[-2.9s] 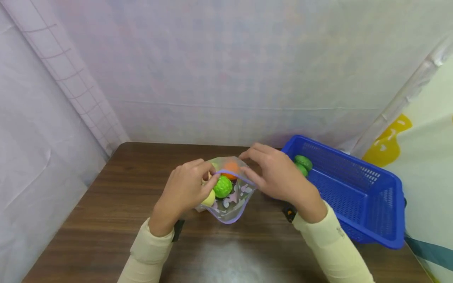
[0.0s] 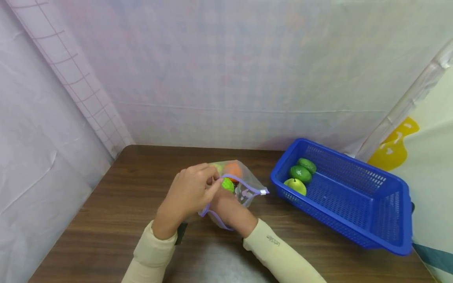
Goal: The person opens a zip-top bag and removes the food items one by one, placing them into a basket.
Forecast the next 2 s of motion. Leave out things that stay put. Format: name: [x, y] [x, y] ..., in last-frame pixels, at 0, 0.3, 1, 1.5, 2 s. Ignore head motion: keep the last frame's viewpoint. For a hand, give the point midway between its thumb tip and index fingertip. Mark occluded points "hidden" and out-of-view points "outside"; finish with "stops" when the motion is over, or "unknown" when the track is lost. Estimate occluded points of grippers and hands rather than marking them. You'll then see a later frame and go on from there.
clear zip-top bag with purple seal: [234, 189] [234, 188] [236, 180] [236, 176] [231, 175]
pale yellow pear: hidden hidden [211, 204] [218, 207] [229, 206]

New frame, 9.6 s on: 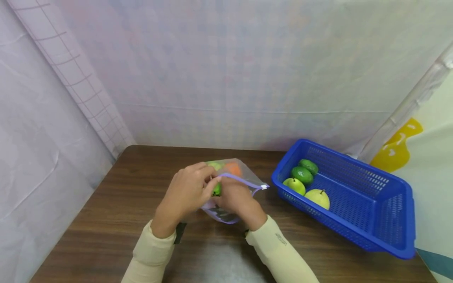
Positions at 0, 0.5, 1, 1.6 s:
clear zip-top bag with purple seal: [234, 185] [234, 179] [233, 178] [225, 180]
bumpy bright green fruit: [217, 189] [214, 197] [218, 206] [231, 199]
right hand: [209, 192] [208, 196] [212, 208] [223, 198]

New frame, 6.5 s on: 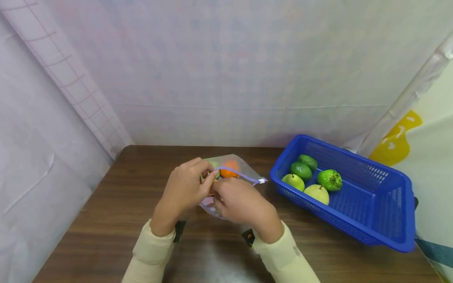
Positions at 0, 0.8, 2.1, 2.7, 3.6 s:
clear zip-top bag with purple seal: hidden [233, 181] [234, 180] [233, 177] [222, 181]
red-orange fruit with green leaf: hidden hidden [214, 197] [214, 199] [231, 192]

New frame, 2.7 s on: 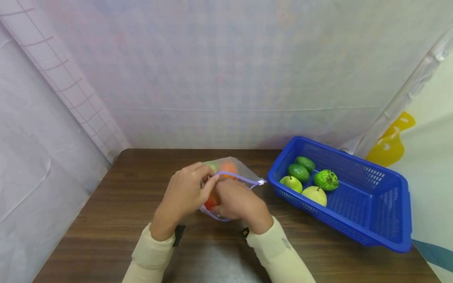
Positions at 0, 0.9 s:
clear zip-top bag with purple seal: [231, 179] [220, 183]
red-orange fruit with green leaf: [212, 202] [229, 194]
right hand: [210, 200] [219, 194]

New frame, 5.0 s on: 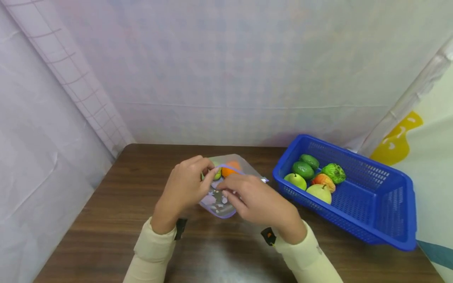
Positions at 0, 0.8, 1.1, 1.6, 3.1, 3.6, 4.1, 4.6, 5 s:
clear zip-top bag with purple seal: [226, 182] [234, 182] [238, 183] [239, 186] [241, 187] [241, 181] [241, 170] [239, 168] [230, 183]
orange: [231, 170] [231, 170] [233, 168] hidden hidden [230, 186] [228, 189] [233, 196] [254, 183]
left hand: [213, 172] [222, 180] [229, 184] [231, 187] [232, 186] [226, 179] [222, 175] stops
right hand: [218, 190] [216, 187] [224, 192] [228, 184] [226, 182] [223, 185] [225, 187] [227, 197] [245, 186]

